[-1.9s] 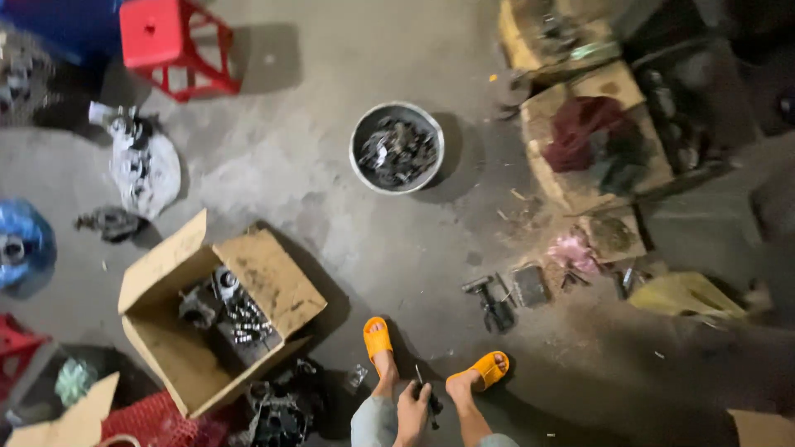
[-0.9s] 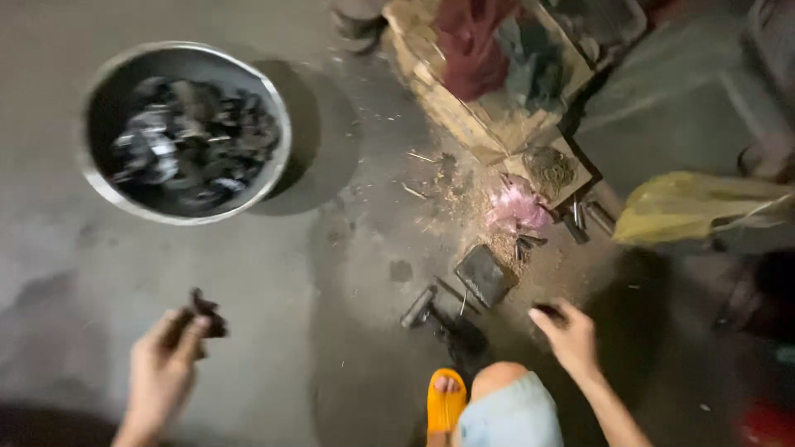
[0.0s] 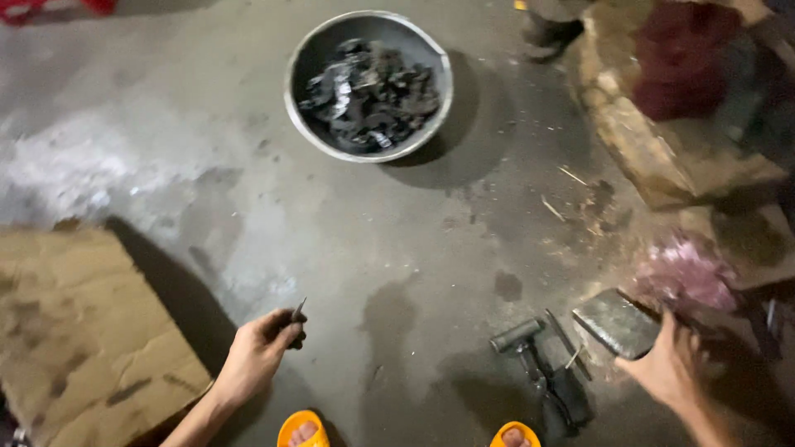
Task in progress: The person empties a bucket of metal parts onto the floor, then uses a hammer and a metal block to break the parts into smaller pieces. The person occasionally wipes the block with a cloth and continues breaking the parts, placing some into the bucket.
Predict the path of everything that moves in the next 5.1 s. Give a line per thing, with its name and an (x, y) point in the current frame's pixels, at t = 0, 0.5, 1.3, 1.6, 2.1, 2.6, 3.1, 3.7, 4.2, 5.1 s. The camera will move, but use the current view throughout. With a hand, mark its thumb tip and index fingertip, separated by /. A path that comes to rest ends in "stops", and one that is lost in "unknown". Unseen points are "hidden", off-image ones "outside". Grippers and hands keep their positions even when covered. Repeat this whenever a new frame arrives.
round gray bucket: (369, 86) (369, 86) (369, 86) (369, 86) (369, 86) (369, 86) (376, 73) outside outside (146, 93)
rectangular metal block: (617, 324) (539, 287) (521, 304) (546, 318) (409, 231) (351, 193) (351, 193) (351, 193) (351, 193) (331, 190)
thin steel chisel: (298, 312) (296, 307) (273, 195) (267, 186) (259, 187) (254, 175) stops
heap of curved metal parts: (370, 94) (370, 94) (370, 94) (370, 94) (370, 94) (370, 94) (381, 92) (314, 21) (297, 48) (297, 48)
left hand: (297, 328)/(305, 324) (297, 323)/(302, 320) (282, 201)/(281, 219) (279, 187)/(284, 201) (278, 198)/(270, 182) (277, 223)/(281, 225) (322, 119)/(336, 128) (310, 83)/(334, 81) (363, 81)/(377, 80) (147, 174)/(148, 185)
right hand: (610, 359)/(668, 301) (548, 313)/(571, 255) (546, 344)/(544, 280) (587, 309)/(589, 311) (439, 289)/(449, 245) (425, 224)/(434, 225) (415, 110)/(416, 120) outside outside (360, 215)/(352, 167)

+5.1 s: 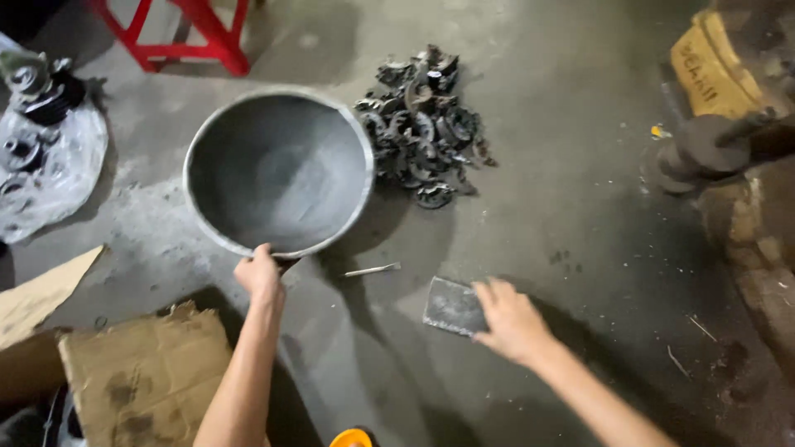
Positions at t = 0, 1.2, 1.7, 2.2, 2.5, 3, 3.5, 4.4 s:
rectangular metal block: (456, 308) (467, 273) stops
metal hammer: hidden hidden hidden outside (614, 337) (592, 263) (589, 278) (583, 272)
thin steel chisel: (371, 269) (399, 291) (391, 287) (370, 281) (406, 290) (460, 294) (545, 324) (544, 272)
left hand: (265, 243)/(264, 252) (365, 301)/(363, 284) (360, 306)/(361, 296) (361, 306)/(361, 302) (403, 313)/(406, 309) (450, 330)/(452, 324) (525, 364)/(522, 356) (409, 195)/(411, 189)
right hand: (479, 333)/(476, 281) outside unknown

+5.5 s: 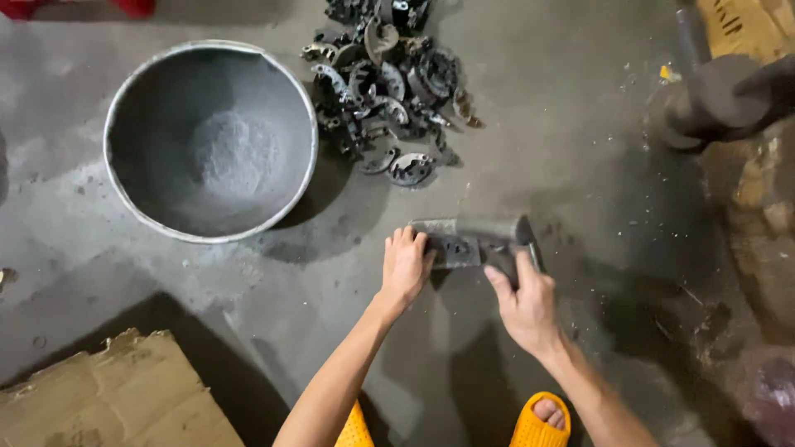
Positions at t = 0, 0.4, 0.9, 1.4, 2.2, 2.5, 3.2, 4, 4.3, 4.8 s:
metal hammer: (499, 246) (466, 225) (513, 226) (487, 246) (524, 192) (526, 189) (488, 236) (493, 239) (471, 244) (457, 231)
curved metal clutch shoe: (447, 247) (442, 243) (439, 247) (441, 245) (222, 161) (241, 153) stops
curved metal clutch shoe: hidden hidden hidden hidden hidden (378, 156) (377, 195) (437, 241) (434, 246) (431, 246)
left hand: (435, 255)/(424, 245) (435, 251)/(423, 244) (434, 252)/(420, 247) (433, 251)/(417, 246) (237, 163)/(209, 158) (391, 182)/(381, 165) (377, 206)/(376, 192) (430, 241)/(436, 231) (432, 253)/(425, 242) (431, 249)/(421, 245)
right hand: (489, 268)/(498, 266) (468, 251)/(479, 254) (483, 244)/(498, 257) (477, 268)/(491, 269) (522, 216)/(541, 216) (526, 215)/(543, 224) (485, 263)/(499, 264) (485, 259)/(494, 263) (471, 267)/(482, 260) (465, 256)/(479, 248)

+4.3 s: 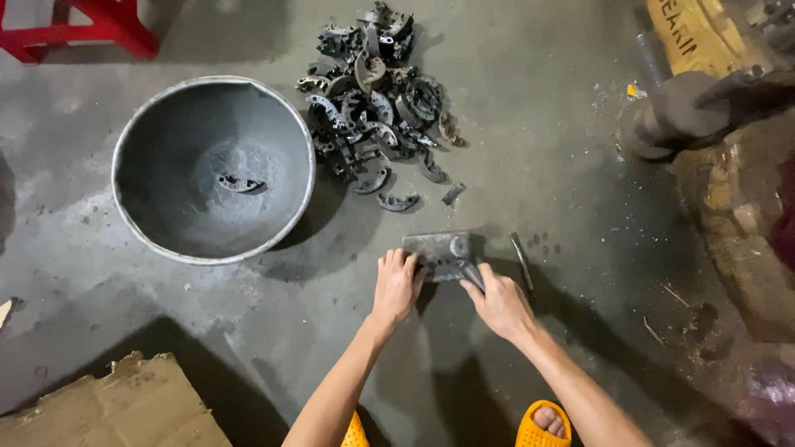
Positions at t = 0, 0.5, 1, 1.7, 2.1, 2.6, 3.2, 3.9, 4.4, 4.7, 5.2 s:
metal hammer: (466, 261) (453, 248) (472, 239) (464, 251) (469, 249) (481, 241) (514, 208) (518, 210) (497, 233) (472, 225) (465, 260)
curved metal clutch shoe: (430, 264) (427, 265) (437, 265) (432, 268) (434, 263) (432, 257) (359, 242) (236, 173) stops
curved metal clutch shoe: (397, 202) (397, 202) (397, 202) (397, 202) (397, 202) (397, 202) (397, 202) (402, 199) (376, 252) (410, 258) (417, 265)
left hand: (428, 271)/(421, 260) (427, 268)/(417, 264) (430, 270)/(417, 268) (427, 268)/(413, 267) (427, 268)/(413, 268) (425, 268)/(410, 268) (365, 252)/(355, 249) (395, 216)/(394, 197) (385, 275)/(369, 258) (421, 277)/(402, 264) (407, 266)/(407, 255)
right hand: (467, 283)/(476, 276) (460, 272)/(473, 265) (465, 264)/(481, 269) (466, 273)/(478, 273) (470, 269)/(482, 272) (472, 264)/(484, 263) (504, 237)/(521, 241) (516, 227)/(533, 232) (488, 261)/(498, 267) (465, 254)/(478, 265) (466, 285)/(479, 281)

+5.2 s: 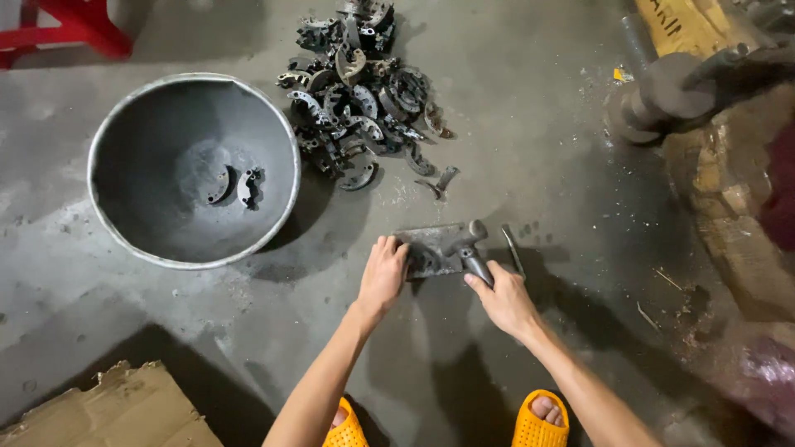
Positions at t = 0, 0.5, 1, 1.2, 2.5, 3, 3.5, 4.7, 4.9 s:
metal hammer: (470, 252) (447, 239) (463, 226) (469, 251) (628, 247) stops
dark red cloth: (781, 180) (781, 180) (781, 180) (781, 180) (781, 180) outside outside (589, 180) (552, 230)
curved metal clutch shoe: (420, 260) (423, 258) (428, 257) (429, 255) (235, 202) stops
right hand: (470, 278)/(483, 273) (451, 266)/(463, 265) (448, 256)/(468, 257) (456, 266)/(472, 272) (740, 243)/(770, 230) unknown

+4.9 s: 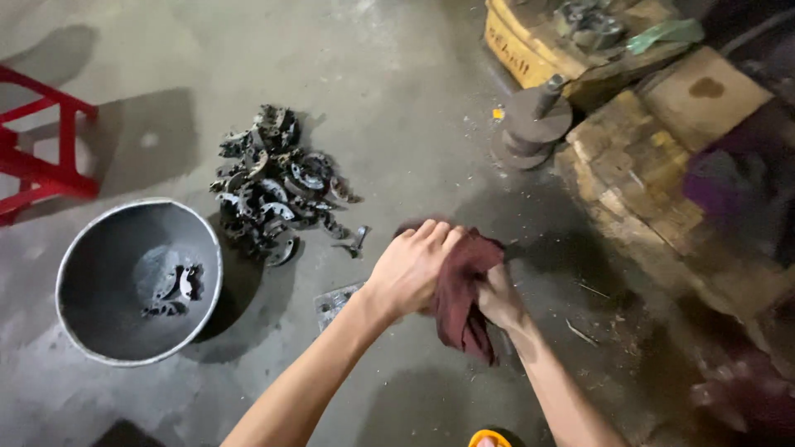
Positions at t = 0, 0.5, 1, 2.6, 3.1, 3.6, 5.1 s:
dark red cloth: (465, 286) (472, 310) (554, 245) (651, 221) stops
left hand: (456, 276)/(455, 231) (403, 287)/(424, 253) (544, 324)/(542, 277) unknown
right hand: (482, 265)/(457, 256) (465, 329)/(458, 314) (474, 274)/(469, 266) (509, 246)/(524, 215) (372, 317)/(367, 289) (389, 362)/(392, 344) (390, 345)/(389, 320)

